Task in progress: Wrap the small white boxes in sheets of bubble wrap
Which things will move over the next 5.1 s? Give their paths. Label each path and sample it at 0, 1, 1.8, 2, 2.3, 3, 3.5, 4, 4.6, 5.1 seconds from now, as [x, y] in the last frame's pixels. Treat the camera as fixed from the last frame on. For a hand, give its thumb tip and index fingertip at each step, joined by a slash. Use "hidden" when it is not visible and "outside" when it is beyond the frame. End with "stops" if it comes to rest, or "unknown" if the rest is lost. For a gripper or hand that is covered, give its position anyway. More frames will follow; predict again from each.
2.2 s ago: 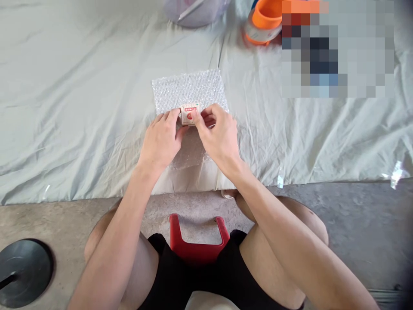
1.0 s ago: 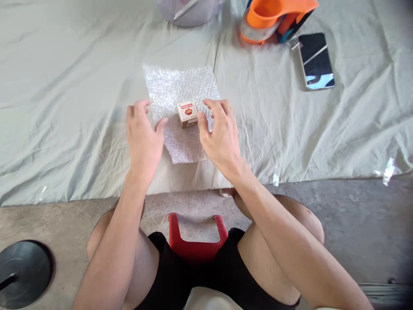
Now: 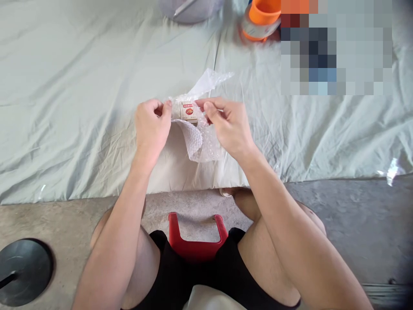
small white box with red label: [188, 112] hidden [189, 122] [188, 125] [188, 125] hidden hidden hidden hidden hidden
sheet of bubble wrap: [196, 119] [191, 122] [187, 127] [186, 130] [187, 128] [186, 143] [186, 126] [185, 114] [185, 127] [185, 124]
right hand: [199, 101]/[193, 112] [184, 117]/[177, 116] [187, 111]/[197, 96] [185, 113]/[191, 96] [189, 112]/[186, 110] [210, 140]/[181, 124] [188, 126]/[185, 129] [184, 113]/[191, 110] [188, 116]/[175, 120] [187, 119]/[181, 127]

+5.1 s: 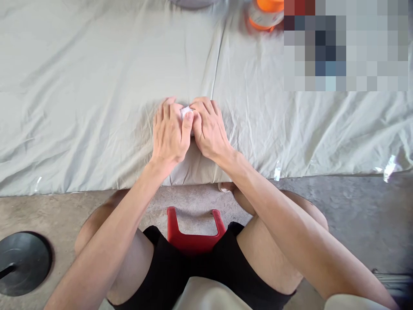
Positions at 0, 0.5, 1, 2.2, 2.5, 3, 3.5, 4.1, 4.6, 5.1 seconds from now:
sheet of bubble wrap: [188, 115] [194, 119] [196, 119] [195, 114] [194, 113] [195, 119] [184, 114] [184, 113] [190, 114] [184, 112]
strip of clear tape: [277, 172] [277, 172] [277, 172] [292, 171] [249, 143] [181, 99] [180, 101] [180, 99] [181, 105] [177, 106]
left hand: [193, 111]/[190, 113] [205, 124]/[202, 104] [203, 124]/[197, 107] [193, 112]/[192, 122] [194, 116]/[194, 120] [190, 126]/[200, 111] [184, 127]/[202, 112] [185, 125]/[203, 119] [180, 123]/[198, 119] [180, 120]/[196, 122]
right hand: [189, 110]/[183, 119] [192, 108]/[179, 115] [288, 157]/[275, 149] [295, 173]/[290, 168] [250, 123]/[252, 113] [181, 99]/[180, 73] [181, 106]/[173, 74] [183, 99]/[181, 81] [182, 108]/[186, 105] [185, 98]/[193, 120]

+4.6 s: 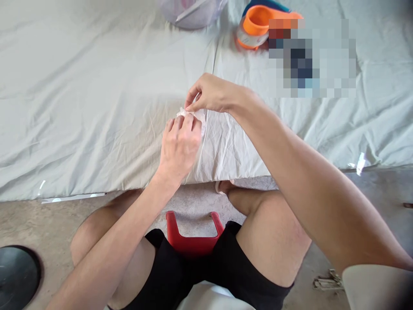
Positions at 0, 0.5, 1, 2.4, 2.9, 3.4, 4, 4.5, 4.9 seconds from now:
sheet of bubble wrap: [193, 119] [187, 117] [190, 121] [190, 124] [190, 124] [190, 124] [191, 124] [192, 130] [190, 132]
strip of clear tape: [183, 111] [181, 112] hidden hidden hidden hidden hidden [199, 124] [199, 124]
left hand: [184, 126]/[199, 123] [184, 124]/[197, 126] [184, 126]/[191, 117] [150, 92]/[164, 77] [166, 89]/[178, 105] [170, 99]/[180, 107] [195, 130]/[185, 119] [197, 143]/[199, 122] [194, 144]/[197, 122]
right hand: [184, 114]/[188, 111] [188, 104]/[194, 124] [193, 113]/[181, 120] [216, 100]/[200, 84] [208, 104]/[192, 95] [211, 107]/[201, 102] [189, 131]/[189, 99] [199, 122]/[198, 117] [205, 122]/[199, 114]

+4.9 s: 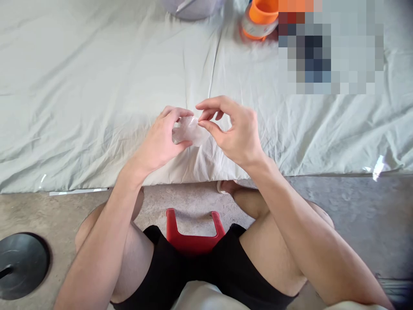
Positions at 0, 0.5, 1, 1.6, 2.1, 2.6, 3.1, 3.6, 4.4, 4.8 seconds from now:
sheet of bubble wrap: [187, 129] [186, 125] [186, 121] [189, 115] [190, 116] [190, 115] [185, 133] [188, 117] [194, 119] [189, 118]
left hand: [190, 142]/[193, 119] [194, 137]/[195, 109] [188, 115]/[189, 114] [187, 110]/[187, 109] [190, 110]/[187, 110] [184, 111]/[189, 101] [192, 114]/[183, 140] [163, 130]/[170, 107] [176, 124]/[193, 115] [174, 130]/[178, 115]
right hand: [200, 119]/[194, 111] [205, 120]/[195, 114] [197, 129]/[186, 131] [239, 151]/[235, 131] [270, 171]/[260, 156] [238, 142]/[237, 114] [195, 131]/[185, 130] [197, 120]/[200, 119] [197, 131]/[187, 114] [195, 129]/[189, 102]

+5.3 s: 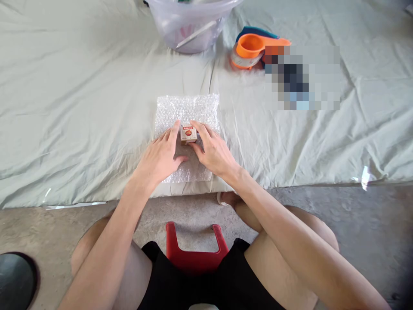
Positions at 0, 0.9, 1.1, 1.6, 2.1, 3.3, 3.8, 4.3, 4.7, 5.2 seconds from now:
small white box with red label: [188, 134] [192, 131] [191, 130] [193, 127] [194, 128] [244, 111] stops
sheet of bubble wrap: [187, 138] [187, 138] [187, 138] [187, 138] [187, 138] [187, 138] [187, 138] [187, 138] [187, 138] [194, 149]
left hand: [181, 155]/[180, 120] [186, 144]/[183, 118] [186, 144]/[182, 119] [183, 139]/[182, 117] [185, 142]/[186, 119] [189, 143]/[184, 124] [173, 137]/[177, 124] [177, 140]/[180, 127] [177, 140]/[177, 126] [179, 142]/[180, 123]
right hand: [194, 143]/[185, 123] [197, 142]/[189, 116] [197, 142]/[190, 116] [198, 137]/[194, 113] [199, 139]/[191, 114] [245, 119]/[247, 95] [198, 140]/[190, 134] [205, 130]/[196, 123] [229, 128]/[247, 97] [286, 88]/[294, 72]

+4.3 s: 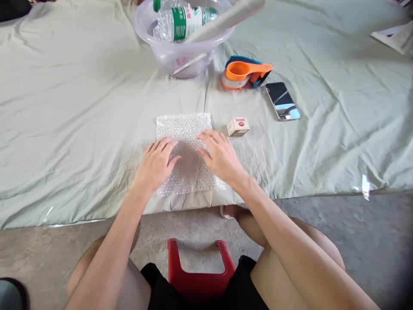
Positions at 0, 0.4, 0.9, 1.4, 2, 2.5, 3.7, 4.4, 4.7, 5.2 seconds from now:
small white box with red label: [237, 127] [237, 127] [237, 127] [240, 129] [189, 151] [188, 150] [190, 150] [190, 149] [189, 149] hidden
sheet of bubble wrap: [187, 154] [187, 154] [191, 164] [192, 159] [192, 159] [190, 158] [193, 157] [195, 157] [192, 157] [190, 158]
left hand: [174, 155]/[178, 143] [174, 155]/[175, 142] [177, 157]/[177, 139] [181, 154]/[177, 139] [168, 151]/[175, 138] [160, 152]/[156, 139] [181, 140]/[171, 157] [179, 143]/[181, 135] [182, 143]/[176, 131] [187, 142]/[188, 143]
right hand: [201, 145]/[192, 138] [225, 142]/[238, 114] [272, 107]/[277, 92] [236, 136]/[238, 121] [189, 159]/[181, 141] [190, 155]/[182, 137] [197, 146]/[191, 144] [199, 143]/[194, 140] [190, 142]/[195, 133] [185, 143]/[191, 146]

